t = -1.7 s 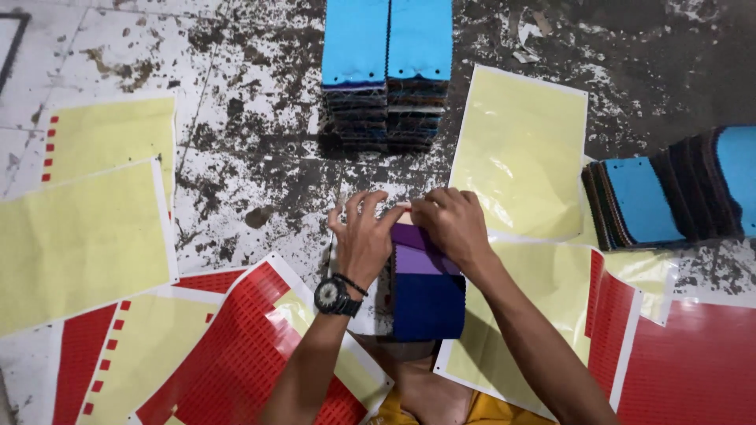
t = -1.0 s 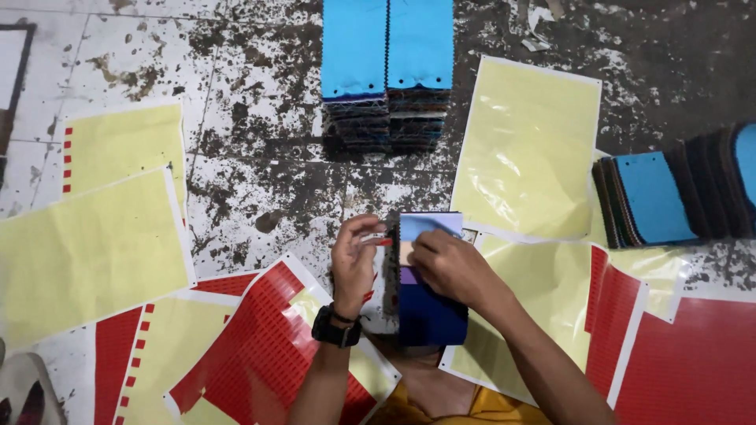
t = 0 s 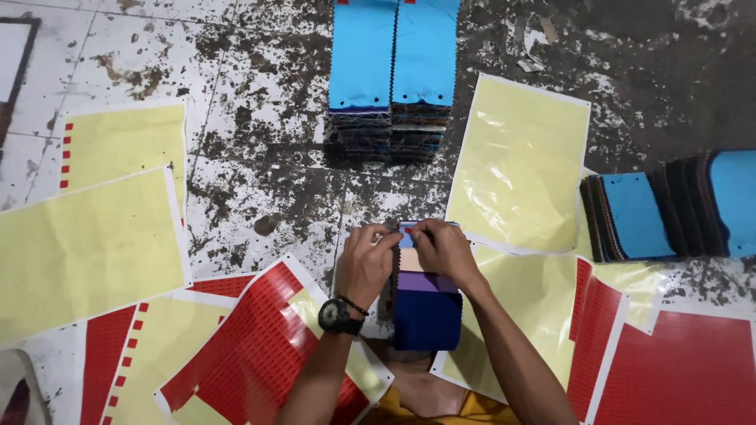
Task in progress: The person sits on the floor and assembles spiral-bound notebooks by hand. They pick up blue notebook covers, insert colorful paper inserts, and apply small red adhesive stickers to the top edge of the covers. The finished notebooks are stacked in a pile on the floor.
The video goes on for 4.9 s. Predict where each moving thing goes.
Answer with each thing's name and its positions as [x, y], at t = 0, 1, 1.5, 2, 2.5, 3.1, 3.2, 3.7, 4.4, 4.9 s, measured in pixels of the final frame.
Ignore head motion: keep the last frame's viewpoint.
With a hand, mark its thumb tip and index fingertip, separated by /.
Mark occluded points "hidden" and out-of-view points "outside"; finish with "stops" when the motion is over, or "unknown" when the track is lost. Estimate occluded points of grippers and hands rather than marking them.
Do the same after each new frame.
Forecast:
small red sticker: hidden hidden [400, 249] [411, 236] [404, 227] hidden hidden hidden hidden hidden
small red sticker: hidden hidden hidden hidden hidden hidden hidden [398, 276] [406, 234] hidden
left hand: [382, 245]/[399, 238] [368, 238]/[383, 220] [395, 234]/[403, 219] [380, 235]/[388, 229] [389, 238]/[402, 231] [376, 243]/[391, 233] [372, 240]/[385, 227] [405, 223]/[415, 215] [395, 240]/[393, 216] [404, 234]/[395, 217]
right hand: [414, 235]/[412, 236] [427, 234]/[430, 239] [407, 264]/[401, 258] [419, 239]/[415, 238] [410, 235]/[409, 232] [424, 232]/[431, 236] [429, 240]/[434, 244] [406, 280]/[403, 275] [417, 240]/[412, 239] [426, 239]/[420, 218]

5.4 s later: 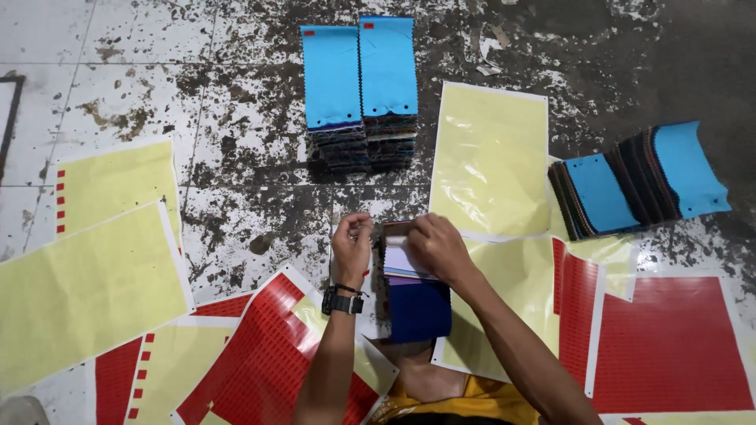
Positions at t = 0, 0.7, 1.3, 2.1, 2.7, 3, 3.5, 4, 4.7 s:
small red sticker: [366, 273] [391, 246] [391, 227] hidden hidden hidden hidden hidden hidden
left hand: [368, 224]/[368, 215] [369, 212]/[369, 202] [391, 230]/[386, 217] [374, 226]/[373, 211] [379, 238]/[391, 237] [377, 231]/[390, 232] [377, 230]/[394, 233] [398, 254]/[396, 235] [546, 324]/[558, 313]
right hand: [411, 236]/[413, 240] [403, 251]/[399, 249] [398, 234]/[399, 235] [411, 242]/[410, 240] [411, 281]/[394, 252] [409, 261]/[400, 229] [426, 322]/[419, 313] [407, 345]/[416, 324] [564, 317]/[563, 316]

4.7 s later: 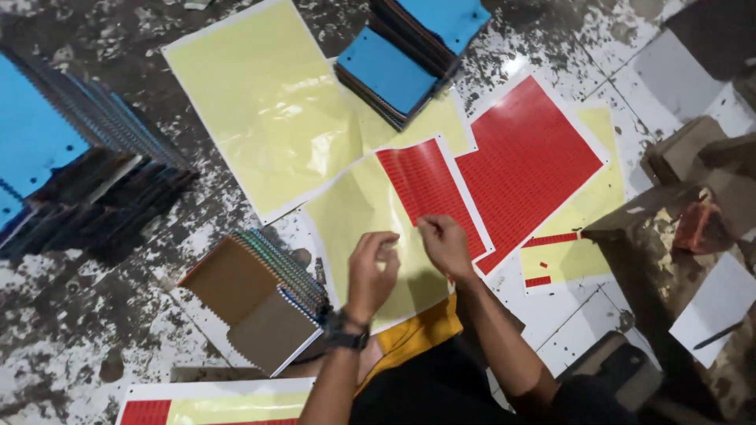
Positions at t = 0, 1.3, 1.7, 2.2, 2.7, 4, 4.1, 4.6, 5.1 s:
small red sticker: hidden hidden [401, 221] [390, 206] [376, 204] [359, 196] [359, 199] [348, 200] [349, 207]
small red sticker: hidden hidden hidden [411, 219] [393, 223] [394, 223] [392, 226] [381, 228] [375, 234]
small red sticker: hidden hidden hidden hidden hidden [381, 214] [380, 217] [371, 214] [367, 222]
small red sticker: hidden hidden hidden hidden hidden hidden hidden [405, 207] [368, 256]
left hand: [394, 253]/[397, 237] [403, 230]/[384, 203] [398, 224]/[375, 204] [409, 225]/[377, 198] [399, 227]/[367, 200] [393, 225]/[363, 199] [393, 227]/[363, 201] [372, 220]/[349, 202] [346, 225]/[343, 209]
right hand: [417, 222]/[420, 219] [405, 219]/[414, 218] [410, 218]/[416, 214] [418, 220]/[415, 217] [407, 218]/[413, 214] [402, 216]/[411, 210] [403, 217]/[412, 209] [404, 209]/[412, 203] [405, 208]/[416, 201]

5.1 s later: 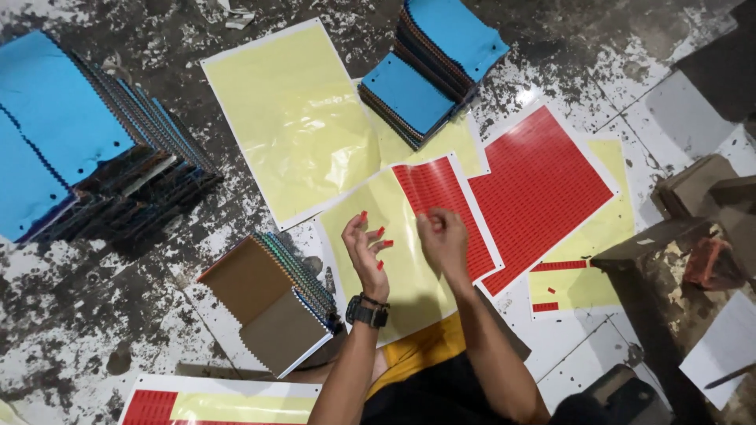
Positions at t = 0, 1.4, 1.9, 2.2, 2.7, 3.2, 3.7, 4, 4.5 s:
small red sticker: [364, 215] [246, 295] hidden hidden hidden hidden [162, 307] [187, 297] [208, 281]
small red sticker: [387, 243] [277, 321] [212, 302] [193, 294] [199, 282] [201, 278] hidden hidden hidden
small red sticker: [379, 264] [279, 377] hidden hidden hidden hidden hidden hidden hidden
left hand: [360, 233]/[359, 217] [247, 327]/[278, 315] [207, 348]/[181, 335] [200, 338]/[196, 329] [199, 309]/[198, 291] [198, 311]/[199, 290] [175, 331]/[147, 303] [185, 319]/[163, 289] [194, 313]/[174, 287]
right hand: [418, 220]/[428, 215] [291, 320]/[285, 321] [220, 298]/[222, 292] [202, 292]/[202, 289] [214, 281]/[217, 275] [227, 270]/[210, 261] [219, 291]/[227, 290] [200, 295]/[199, 287] [217, 282]/[217, 278]

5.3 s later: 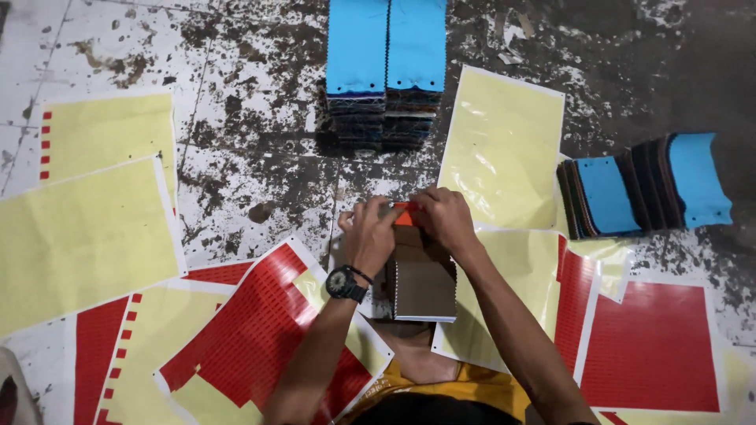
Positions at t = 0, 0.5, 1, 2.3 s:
small red sticker: hidden [392, 216] [408, 212] hidden
left hand: [385, 225]/[399, 212] [379, 222]/[391, 199] [389, 226]/[402, 202] [374, 218]/[386, 196]
right hand: [416, 212]/[415, 202] [410, 250]/[410, 233] [414, 214]/[411, 212] [417, 210]/[424, 218]

